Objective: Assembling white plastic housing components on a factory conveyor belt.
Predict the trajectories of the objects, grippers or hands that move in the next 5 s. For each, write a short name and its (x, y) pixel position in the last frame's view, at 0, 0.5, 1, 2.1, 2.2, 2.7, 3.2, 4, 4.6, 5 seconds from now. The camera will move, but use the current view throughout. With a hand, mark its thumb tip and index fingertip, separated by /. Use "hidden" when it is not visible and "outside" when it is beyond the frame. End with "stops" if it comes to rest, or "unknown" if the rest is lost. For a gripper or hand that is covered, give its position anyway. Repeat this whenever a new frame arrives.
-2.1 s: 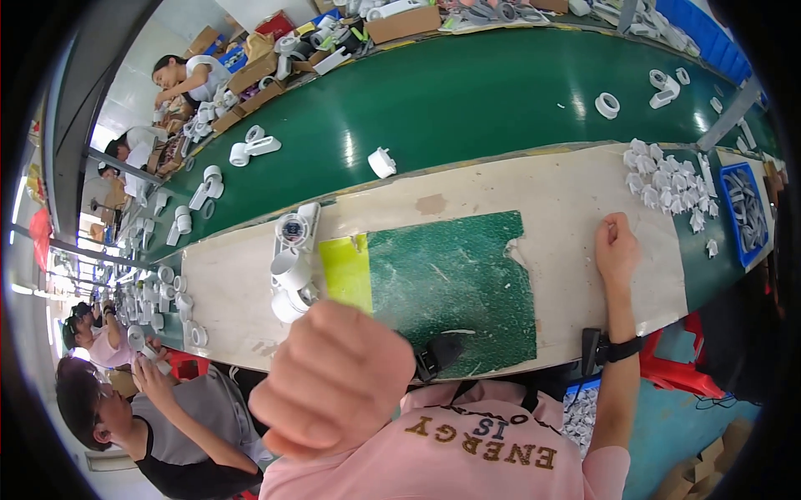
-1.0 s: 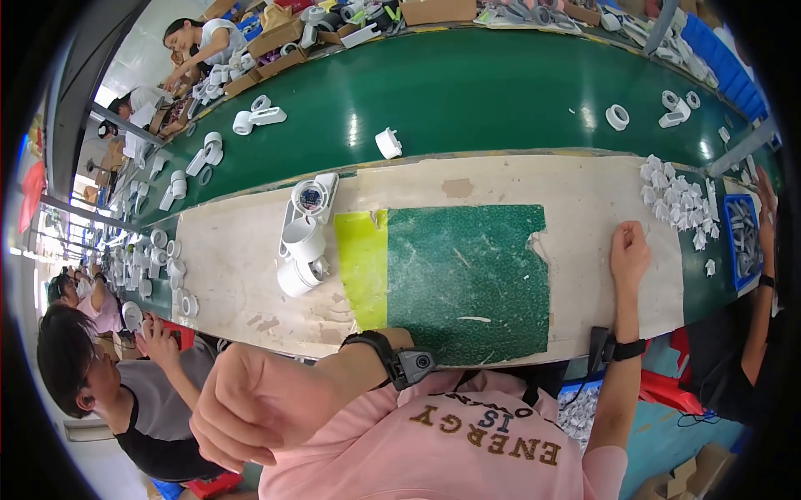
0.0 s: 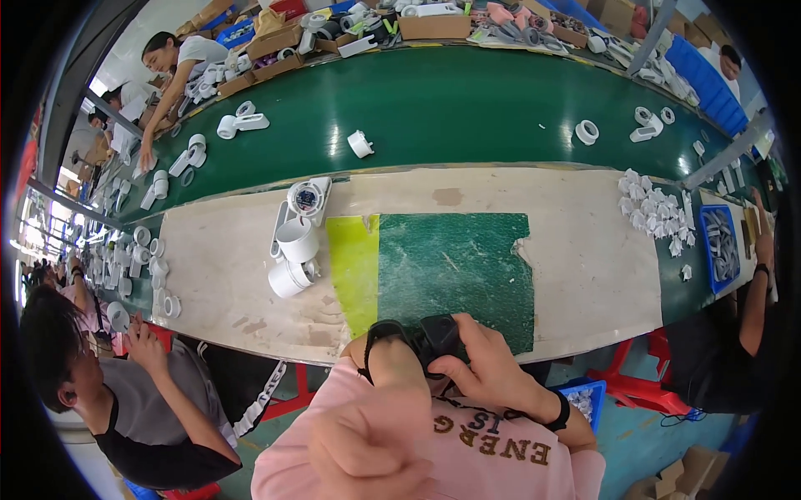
white handheld fan body: (646, 125) (646, 125) (646, 125) (636, 128) (629, 126) (592, 298) (597, 322) (633, 348) (642, 354) (622, 363)
small white pronged cap: (686, 272) (686, 272) (686, 272) (686, 272) (686, 272) (686, 272) (681, 272) (651, 304) (640, 305) (633, 305)
left hand: outside (300, 483)/(361, 466) (536, 157)/(541, 171) (532, 197)/(525, 201) (546, 212)/(536, 206) (570, 256)/(567, 235) (574, 297)/(589, 282) (585, 323)/(608, 309) (591, 322)/(622, 304) (590, 324)/(624, 309)
right hand: (426, 375)/(443, 326) (436, 373)/(439, 320) (600, 155)/(607, 145) (624, 140)/(631, 143) (633, 133)/(635, 137) (550, 326)/(553, 313) (682, 269)/(693, 273) (636, 301)/(647, 279) (618, 332)/(633, 303) (610, 331)/(632, 304)

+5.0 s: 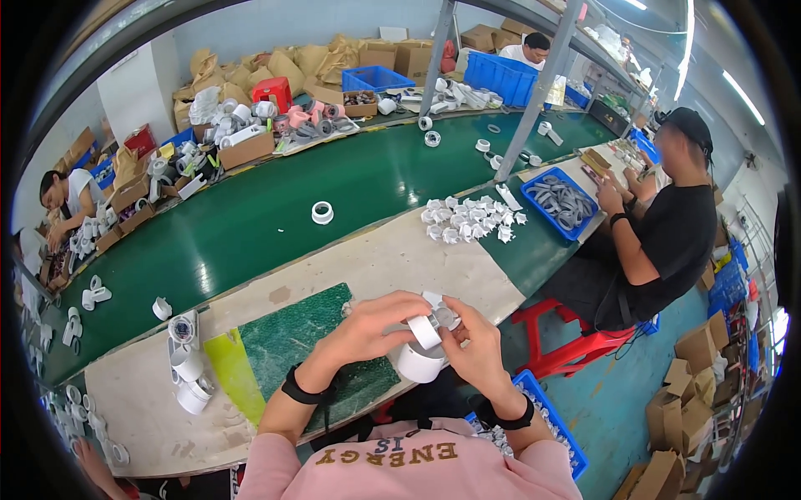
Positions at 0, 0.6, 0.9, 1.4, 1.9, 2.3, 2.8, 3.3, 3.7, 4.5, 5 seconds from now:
white handheld fan body: (419, 345) (418, 345) (418, 345) (422, 343) (423, 336) (421, 325) (415, 302) (386, 272) (279, 211) stops
small white pronged cap: (434, 301) (438, 319) (438, 316) (433, 317) (431, 318) hidden hidden hidden hidden hidden hidden
left hand: (413, 335)/(429, 308) (413, 337)/(431, 309) (412, 337)/(430, 306) (414, 338)/(431, 300) (413, 335)/(429, 307) (414, 329)/(421, 299) (389, 311)/(405, 284) (376, 277)/(381, 252) (365, 251)/(347, 226) (365, 275)/(380, 282) (365, 281)/(379, 286)
right hand: (444, 331)/(446, 301) (445, 330)/(440, 301) (447, 331)/(444, 298) (424, 347)/(437, 306) (426, 343)/(439, 307) (432, 313)/(435, 288) (518, 252)/(512, 238) (555, 300)/(560, 299) (515, 292)/(525, 296) (405, 207)/(409, 204) (393, 166)/(394, 146)

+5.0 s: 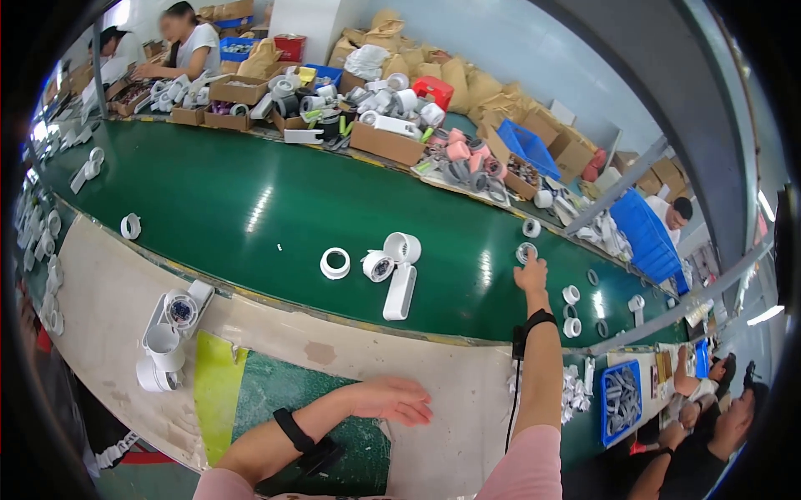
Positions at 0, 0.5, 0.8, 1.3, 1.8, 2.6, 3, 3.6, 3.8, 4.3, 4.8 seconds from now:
round white motor housing: (527, 252) (524, 256) (522, 259) (442, 392) outside outside outside outside outside outside (460, 458)
round white motor housing: (531, 227) (531, 225) (521, 229) (441, 369) (452, 434) (431, 497) outside outside outside (451, 438) (517, 390)
small white pronged cap: hidden hidden hidden hidden hidden (480, 440) (449, 468) (451, 480) hidden hidden hidden
left hand: (422, 395)/(429, 404) (425, 405)/(432, 414) (425, 404)/(433, 413) (436, 372)/(448, 351) (456, 426)/(463, 397) (450, 435)/(454, 446) (451, 457)/(442, 451) (448, 471)/(443, 457) (442, 467)/(438, 459) (422, 404)/(425, 367) (430, 464)/(465, 451)
right hand: (516, 270)/(530, 250) (517, 234)/(528, 217) (514, 240)/(523, 235) (436, 409)/(445, 384) (490, 421)/(502, 408) (489, 445)/(496, 432) (475, 463)/(441, 464) (468, 474)/(431, 478) (460, 476)/(431, 475) (481, 332)/(468, 341) (506, 391)/(523, 374)

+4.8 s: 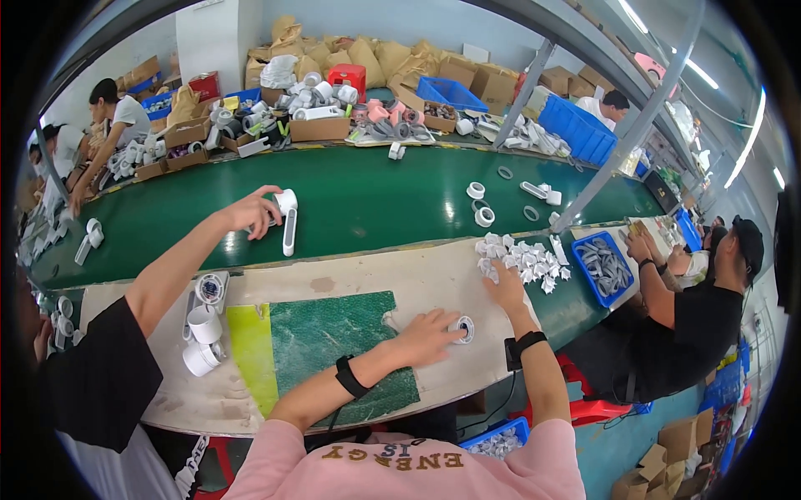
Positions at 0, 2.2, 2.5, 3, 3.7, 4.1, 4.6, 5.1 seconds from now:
round white motor housing: (461, 330) (429, 336) (429, 334) (363, 249) (295, 213) stops
round white motor housing: (397, 151) (397, 151) (397, 151) (397, 151) (397, 151) (311, 142) (303, 184) (319, 211)
small white pronged cap: (491, 270) (440, 335) (439, 337) (381, 252) hidden hidden hidden hidden
left hand: (444, 354)/(466, 329) (428, 310)/(430, 314) (432, 318)/(430, 316) (356, 239)/(365, 244) (356, 267)/(355, 274) (360, 272)/(359, 277) (359, 271)/(359, 276) (354, 266)/(352, 271)
right hand: (486, 282)/(494, 261) (428, 345)/(445, 324) (437, 346)/(444, 325) (380, 258)/(387, 242) (401, 185)/(400, 179) (366, 157)/(361, 136) (364, 197)/(363, 187) (416, 244)/(415, 224)

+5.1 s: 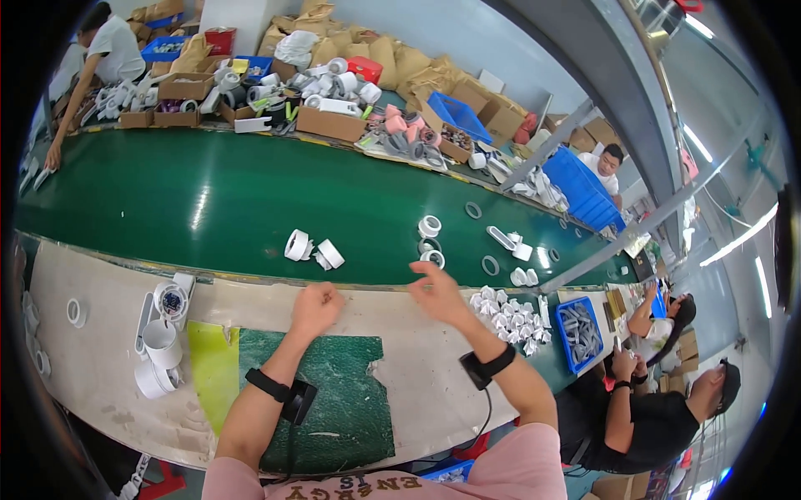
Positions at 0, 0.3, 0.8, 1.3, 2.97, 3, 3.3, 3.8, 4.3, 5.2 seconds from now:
white handheld fan body: (509, 242) (509, 242) (506, 247) (506, 252) (400, 382) (401, 380) (399, 378) (408, 380) (415, 382) (453, 441)
small white pronged cap: hidden hidden hidden hidden (503, 339) (503, 339) (503, 343) (505, 346) (512, 347) (508, 387)
left hand: (339, 299)/(335, 303) (341, 299)/(337, 304) (336, 308)/(331, 312) (335, 308)/(329, 314) (414, 383)/(414, 372) (413, 382)/(414, 376) (408, 387)/(408, 379) (409, 409)/(416, 371) (413, 413)/(427, 374) (453, 467)/(461, 411)
right hand: (411, 288)/(414, 265) (497, 266)/(508, 255) (491, 236)/(494, 235) (479, 244)/(484, 232) (496, 347)/(507, 335) (497, 347)/(507, 336) (499, 351)/(508, 339) (499, 354)/(509, 340) (505, 353)/(516, 341) (494, 401)/(518, 368)

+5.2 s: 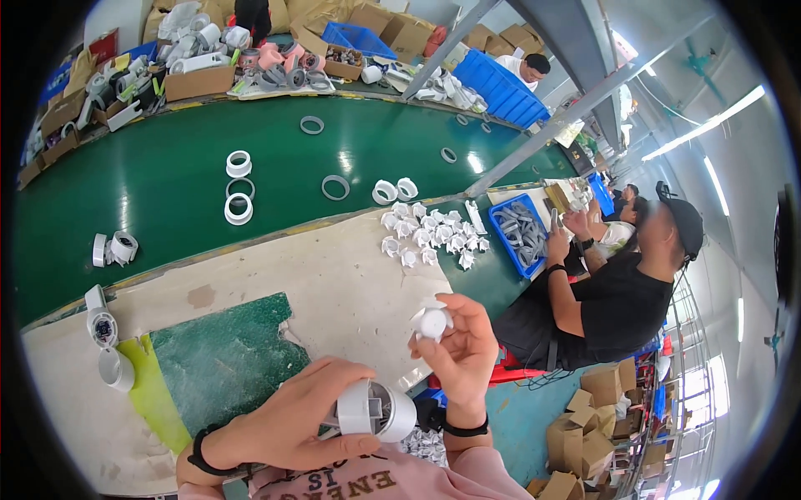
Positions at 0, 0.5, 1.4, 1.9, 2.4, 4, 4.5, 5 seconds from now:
white handheld fan body: (373, 411) (348, 372) (343, 363) (345, 357) (351, 380) (190, 207) stops
small white pronged cap: (432, 324) (396, 359) (382, 366) (385, 368) (394, 401) hidden hidden hidden
left hand: (379, 447)/(371, 372) (372, 414)/(364, 344) (382, 412)/(366, 349) (382, 406)/(367, 345) (389, 439)/(376, 376) (371, 407)/(375, 361) outside outside
right hand: (417, 345)/(439, 297) (424, 358)/(392, 339) (398, 367)/(384, 374) (396, 366)/(386, 366) (398, 400)/(403, 404) (262, 294)/(262, 263) (378, 322)/(375, 317) (356, 329)/(355, 321)

